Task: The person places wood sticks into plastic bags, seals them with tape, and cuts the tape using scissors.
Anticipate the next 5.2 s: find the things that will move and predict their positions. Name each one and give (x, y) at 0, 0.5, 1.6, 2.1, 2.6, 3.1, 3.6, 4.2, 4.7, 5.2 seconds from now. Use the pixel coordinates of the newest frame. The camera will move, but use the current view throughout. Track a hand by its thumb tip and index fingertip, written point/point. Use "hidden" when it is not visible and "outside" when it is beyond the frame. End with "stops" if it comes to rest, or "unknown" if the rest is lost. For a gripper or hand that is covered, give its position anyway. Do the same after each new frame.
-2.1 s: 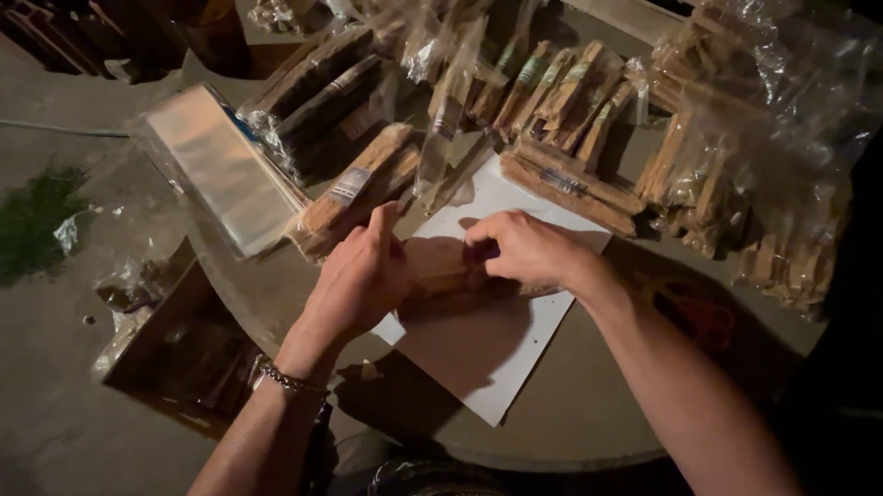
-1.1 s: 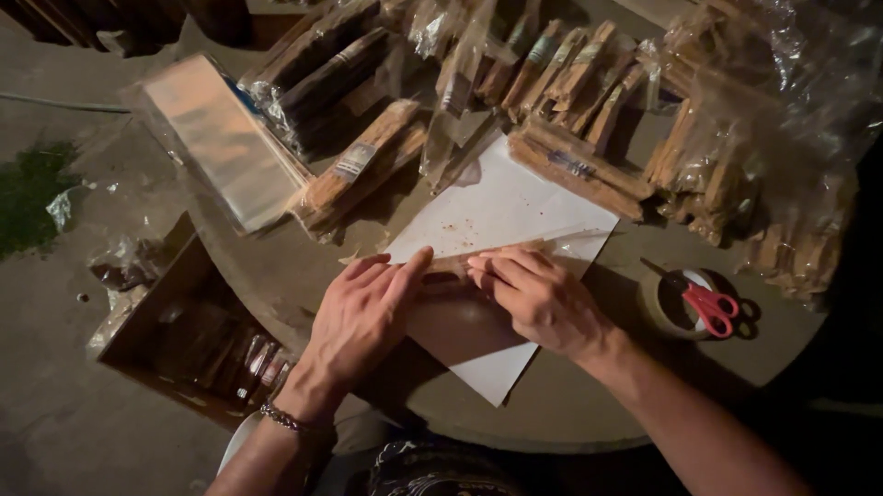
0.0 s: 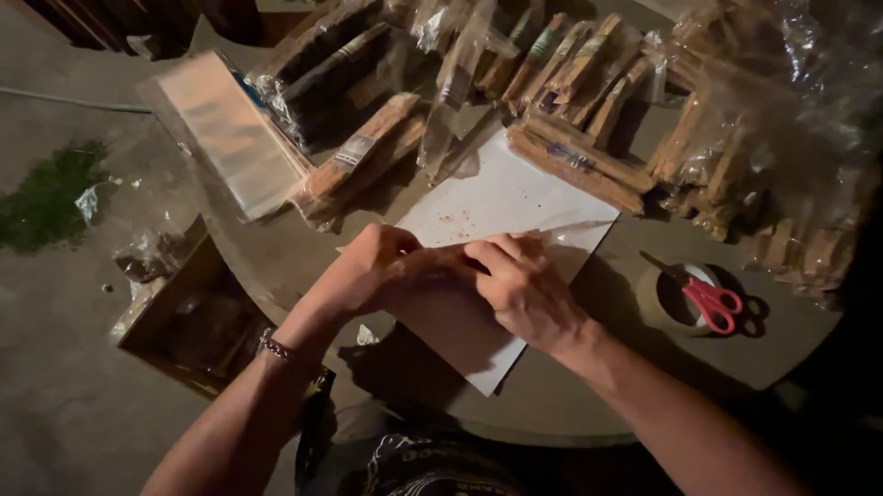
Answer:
wood sticks in a clear unlabelled bag: (447, 262) (449, 262) (459, 265) (449, 266) (452, 262) (460, 261) (477, 253) (473, 263) stops
left hand: (430, 253)/(424, 274) (422, 259)/(409, 285) (416, 297)/(452, 251) (411, 314)/(411, 242) (423, 317)/(434, 246) (424, 292)/(454, 282) (519, 262)/(502, 252) (511, 271)/(520, 277) (526, 273)/(524, 278) (519, 273)/(517, 279)
right hand: (472, 269)/(463, 270) (476, 269)/(465, 273) (468, 273)/(464, 268) (459, 279)/(459, 265) (458, 278)/(466, 268) (507, 270)/(492, 262) (539, 259)/(526, 275) (590, 267)/(553, 256) (568, 249)/(566, 249) (543, 242)/(539, 216)

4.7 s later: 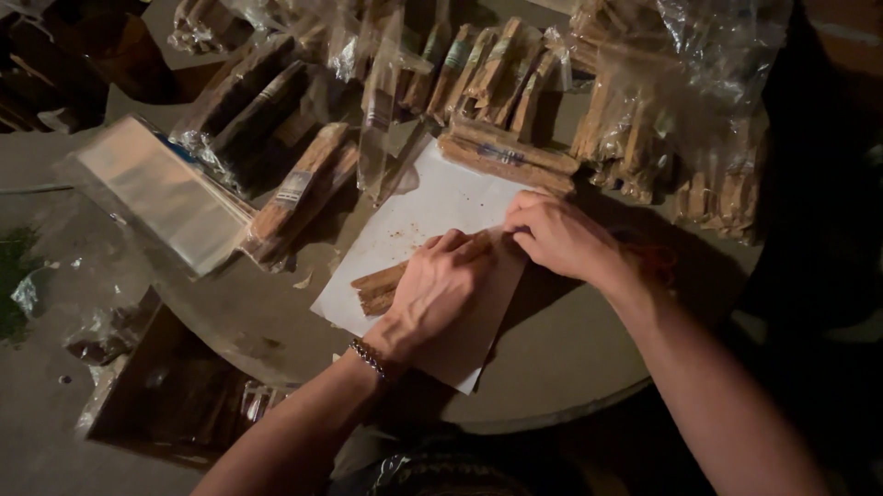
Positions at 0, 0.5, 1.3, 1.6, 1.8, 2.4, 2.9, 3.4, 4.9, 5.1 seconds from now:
left hand: (481, 270)/(480, 275) (475, 271)/(475, 278) (471, 257)/(480, 250) (479, 261)/(479, 255) (490, 268)/(481, 264) (466, 246)/(474, 253) (465, 254)/(469, 261) (481, 270)/(475, 263) (260, 395)/(273, 417) (338, 342)/(329, 392)
right hand: (516, 240)/(515, 239) (491, 238)/(482, 215) (495, 254)/(488, 240) (496, 251)/(496, 240) (496, 247)/(495, 239) (489, 249)/(494, 228) (490, 244)/(495, 230) (503, 277)/(505, 284) (477, 290)/(458, 256) (481, 290)/(462, 254)

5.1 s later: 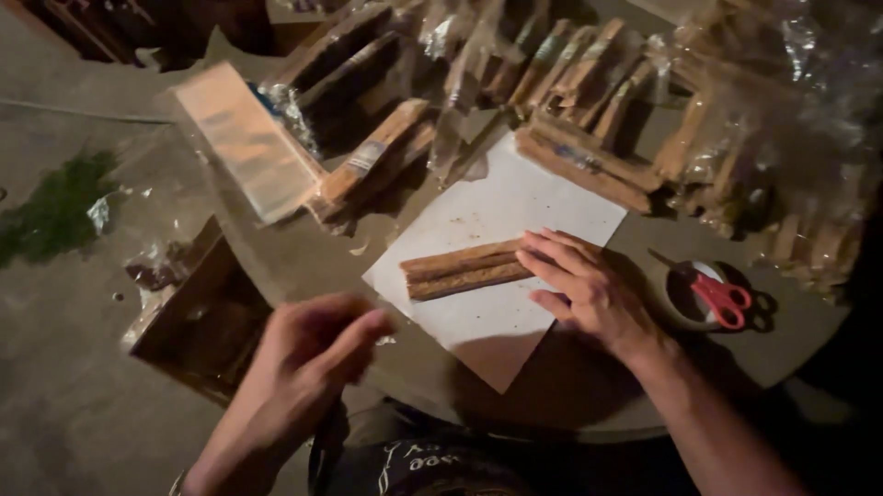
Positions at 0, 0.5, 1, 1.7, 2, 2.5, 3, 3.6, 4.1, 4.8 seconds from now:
wood sticks in a clear unlabelled bag: (477, 267) (495, 257) (494, 262) (494, 264) (490, 263) (489, 267) (487, 264) (498, 250) (541, 244) (527, 276)
left hand: (394, 314)/(377, 361) (525, 251)/(509, 266) (519, 250)/(498, 264) (511, 246)/(492, 256) (508, 252)/(477, 250) (499, 323)/(498, 277) (476, 298)/(494, 267) (495, 261)/(497, 212) (521, 323)/(518, 279) (500, 372)/(494, 309)
right hand: (534, 293)/(522, 253) (530, 291)/(523, 261) (532, 299)/(518, 264) (534, 299)/(532, 248) (525, 301)/(525, 248) (528, 295)/(522, 245) (538, 283)/(526, 243) (553, 199)/(546, 165) (563, 200)/(563, 177) (544, 216)/(538, 189)

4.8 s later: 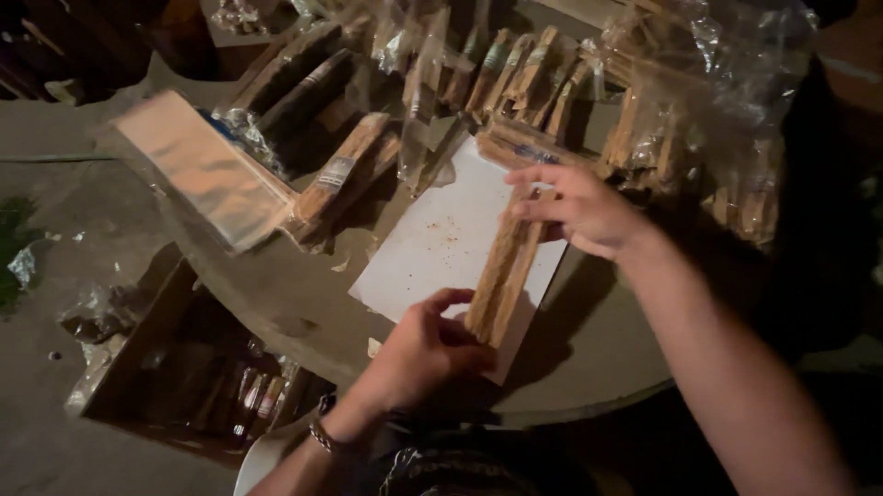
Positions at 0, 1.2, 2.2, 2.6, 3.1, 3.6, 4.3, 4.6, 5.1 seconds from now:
empty clear plastic bag with a label: (421, 99) (423, 70) (553, 125) (513, 104) (490, 104) (485, 110) stops
left hand: (496, 359)/(480, 302) (429, 93)/(401, 91) (522, 168)/(522, 172) (509, 154)/(512, 143) (509, 164)/(512, 141) stops
right hand: (516, 209)/(504, 185) (533, 326)/(514, 279) (542, 123)/(561, 97) (499, 149)/(516, 117) (509, 143)/(524, 112) (514, 141)/(516, 125) (514, 144)/(527, 117) (521, 139)/(536, 113) (516, 143)/(538, 109)

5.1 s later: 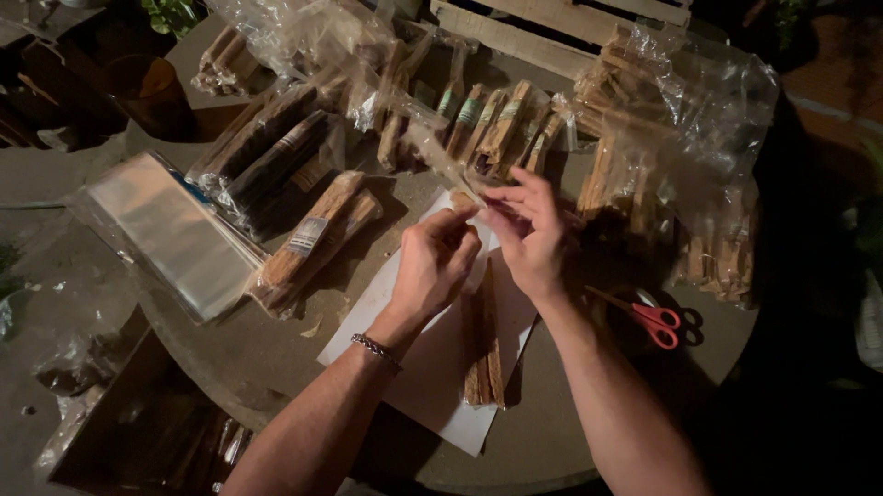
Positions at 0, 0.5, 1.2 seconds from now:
left hand: (476, 235)/(482, 210) (489, 237)/(484, 217) (484, 244)/(483, 235)
right hand: (486, 207)/(507, 174) (482, 204)/(488, 214) (502, 196)/(509, 205)

